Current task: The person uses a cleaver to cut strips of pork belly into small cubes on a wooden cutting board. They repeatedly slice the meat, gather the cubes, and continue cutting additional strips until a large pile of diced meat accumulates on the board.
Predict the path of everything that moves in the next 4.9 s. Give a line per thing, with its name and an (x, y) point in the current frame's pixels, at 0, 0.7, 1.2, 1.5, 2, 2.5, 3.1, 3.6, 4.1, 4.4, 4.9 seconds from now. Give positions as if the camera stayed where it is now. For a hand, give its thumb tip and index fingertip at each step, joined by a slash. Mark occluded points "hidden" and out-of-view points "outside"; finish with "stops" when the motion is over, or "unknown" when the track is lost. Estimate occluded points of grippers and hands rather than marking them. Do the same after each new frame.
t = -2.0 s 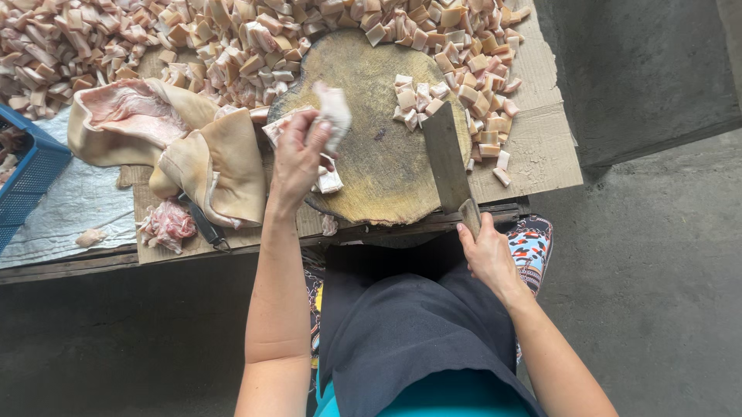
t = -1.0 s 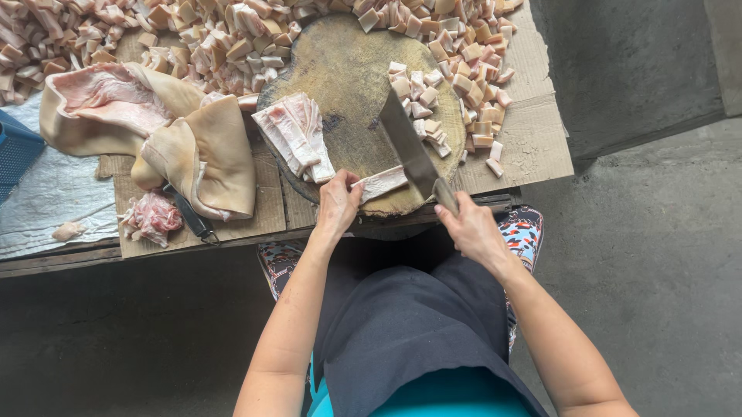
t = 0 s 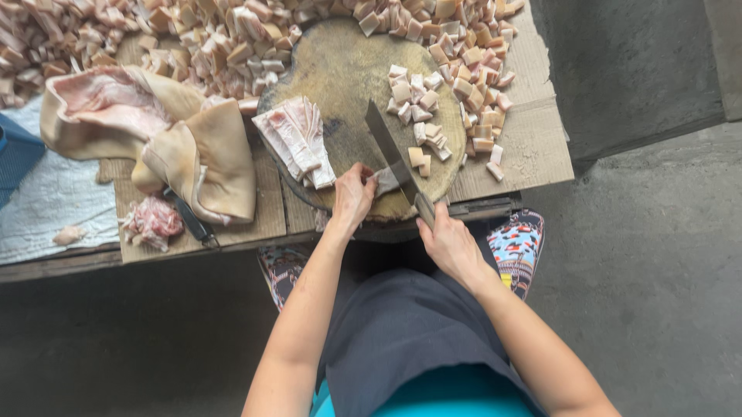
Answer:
metal cleaver: (393, 155) (379, 157) (468, 120) (463, 153) (416, 169) (442, 158) (401, 151) (417, 99) (430, 78) (396, 155) (381, 161)
pork belly strip: hidden hidden hidden hidden (279, 135) (401, 152) (389, 181) (392, 179) (391, 180) (387, 182) (384, 184)
small heap of pork cubes: (414, 98) (414, 98) (418, 121) (421, 105) (419, 114) (423, 108) stops
left hand: (373, 180)/(369, 177) (375, 179)/(367, 172) (419, 174)/(393, 155) (399, 128)/(392, 109) (292, 152)/(280, 158) (382, 165)/(377, 157) (363, 187)/(357, 184) (372, 183)/(366, 182) (377, 182)/(371, 180) (377, 181)/(373, 178) (371, 179)/(366, 169)
right hand: (417, 216)/(436, 209) (410, 220)/(427, 213) (470, 204)/(477, 202) (471, 226)/(475, 228) (448, 232)/(460, 225) (455, 219)/(470, 224) (425, 207)/(444, 202) (436, 197)/(449, 192) (444, 195)/(455, 195) (425, 213)/(440, 209) (409, 222)/(428, 216)

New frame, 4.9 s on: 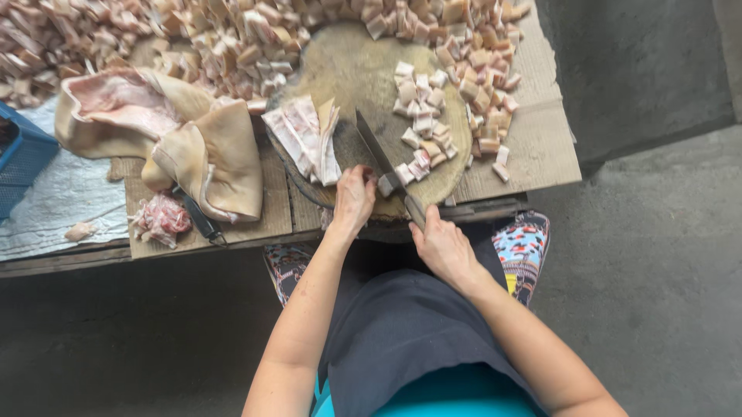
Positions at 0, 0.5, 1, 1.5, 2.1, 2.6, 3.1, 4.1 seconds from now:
metal cleaver: (383, 160) (478, 128) (461, 123) (416, 185) (445, 153) stops
pork belly strip: hidden (335, 124) (335, 124) (338, 127) (309, 137) (311, 143) (331, 128) (312, 142)
pork belly strip: hidden hidden hidden hidden hidden hidden (340, 153) (407, 180)
small heap of pork cubes: (422, 111) (435, 109) (447, 76) (427, 90) stops
left hand: (374, 178)/(369, 168) (422, 186)/(389, 150) (383, 107)/(395, 77) (348, 162)/(330, 137) (286, 147)/(264, 150) (298, 119)/(304, 119) (341, 146)/(321, 136) (400, 168)/(394, 158)
right hand: (410, 221)/(429, 215) (478, 194)/(493, 197) (469, 193)/(479, 191) (454, 244)/(464, 236) (465, 218)/(479, 218) (463, 215)/(479, 212) stops

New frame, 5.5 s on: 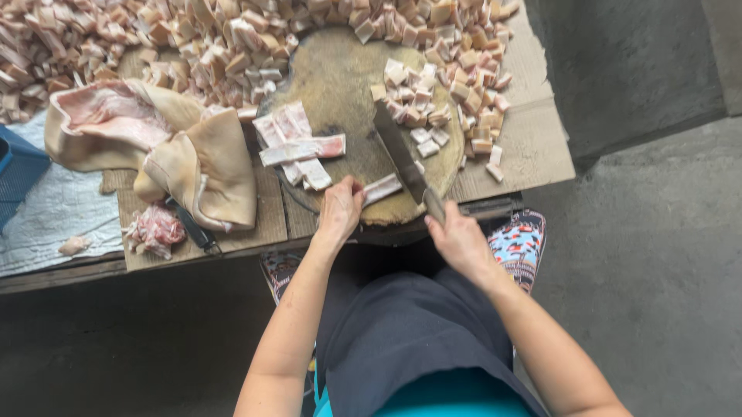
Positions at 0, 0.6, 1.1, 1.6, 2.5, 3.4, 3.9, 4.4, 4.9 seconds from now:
metal cleaver: (401, 156) (393, 157) (383, 166) (412, 192) (430, 159) (415, 87) (405, 117) (399, 146) (384, 158)
pork belly strip: (303, 149) (303, 149) (303, 149) (306, 146) (386, 175) (376, 186) (375, 190) (379, 189) (373, 196)
left hand: (362, 189)/(357, 186) (370, 184)/(368, 179) (373, 184)/(368, 174) (284, 154)/(268, 139) (358, 180)/(356, 175) (350, 196)/(345, 192) (354, 194)/(349, 191) (363, 193)/(358, 191) (364, 196)/(360, 193)
right hand: (424, 212)/(440, 205) (421, 215)/(437, 209) (412, 223)/(429, 213) (463, 261)/(471, 248) (451, 225)/(465, 226) (446, 196)/(459, 191) (439, 202)/(450, 194) (431, 215)/(442, 204) (413, 219)/(429, 212)

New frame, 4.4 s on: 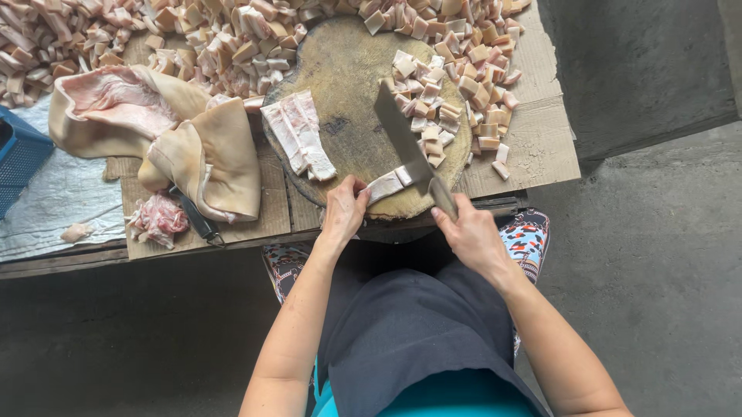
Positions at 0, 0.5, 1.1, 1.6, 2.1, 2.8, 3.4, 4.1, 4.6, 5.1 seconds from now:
metal cleaver: (406, 141) (391, 153) (376, 164) (478, 131) (448, 94) (426, 161) (431, 158) (421, 91) (426, 78) (411, 94)
pork belly strip: (284, 138) (284, 138) (284, 138) (284, 138) (284, 138) (286, 141) (328, 141) (385, 183) stops
small heap of pork cubes: (422, 95) (422, 95) (422, 95) (442, 93) (432, 68) (425, 64) (394, 83) stops
left hand: (368, 188)/(362, 186) (368, 191)/(364, 188) (365, 188)/(360, 182) (422, 190)/(394, 149) (408, 82)/(401, 46) (293, 120)/(273, 108) (326, 138)/(327, 126) (359, 189)/(354, 183) (364, 186)/(357, 183) (370, 186)/(363, 185)
right hand: (437, 212)/(447, 202) (418, 215)/(434, 209) (413, 229)/(423, 227) (478, 197)/(491, 198) (456, 165)/(465, 162) (450, 232)/(463, 222) (451, 227)/(464, 220) (447, 202)/(457, 197) stops

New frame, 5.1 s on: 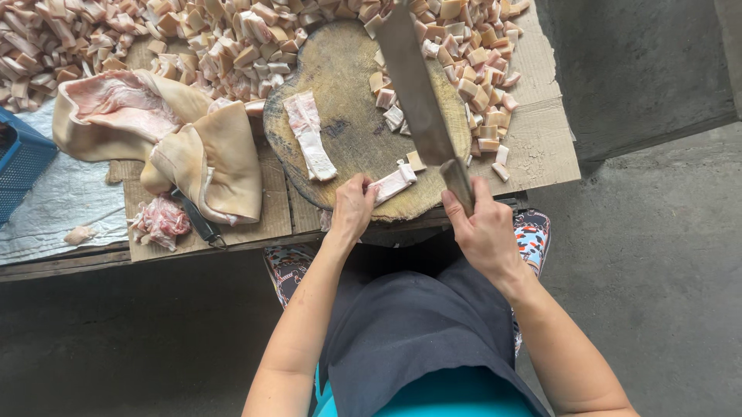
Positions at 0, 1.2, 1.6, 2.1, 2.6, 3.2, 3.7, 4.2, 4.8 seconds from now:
metal cleaver: (417, 95) (424, 130) (471, 144) (471, 145) (468, 144) (467, 143) (469, 140) (400, 157) (407, 153)
pork belly strip: (304, 136) (304, 136) (304, 136) (302, 107) (285, 118) (309, 126) (397, 182) (380, 192) (382, 188)
small heap of pork cubes: (386, 93) (386, 93) (422, 83) (413, 87) stops
left hand: (376, 186)/(369, 185) (385, 188)/(376, 174) (426, 164)/(410, 130) (317, 104)/(297, 103) (289, 134)/(277, 136) (308, 113)/(312, 109) (364, 190)/(363, 186) (347, 204)/(340, 200) (360, 195)/(355, 190)
right hand: (449, 199)/(460, 196) (449, 205)/(455, 203) (471, 213)/(484, 217) (474, 212)/(487, 220) (471, 210)/(484, 216) (470, 210)/(484, 215) (478, 211)/(486, 215) (426, 215)/(443, 211) (429, 210)/(445, 205)

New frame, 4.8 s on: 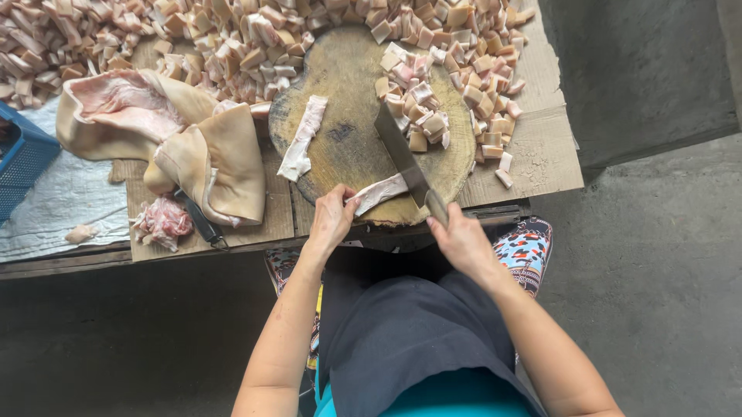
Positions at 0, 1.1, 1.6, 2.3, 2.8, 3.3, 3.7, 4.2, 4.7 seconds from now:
metal cleaver: (405, 158) (392, 159) (389, 160) (384, 165) (435, 134) (422, 156) (433, 151) (424, 113) (400, 138)
pork belly strip: (303, 138) (303, 138) (303, 138) (303, 138) (303, 138) (313, 125) (391, 133) (367, 182) (361, 184)
left hand: (357, 199)/(352, 195) (368, 190)/(364, 186) (374, 185)/(371, 182) (373, 182)/(370, 176) (340, 146)/(337, 130) (309, 149)/(304, 144) (379, 145)/(383, 141) (332, 192)/(329, 187) (334, 193)/(332, 186)
right hand: (426, 214)/(442, 209) (416, 218)/(434, 215) (416, 221)/(433, 213) (417, 226)/(432, 215) (459, 224)/(466, 223) (450, 215)/(463, 217) (446, 212)/(463, 218) (449, 197)/(460, 191) (434, 202)/(447, 202)

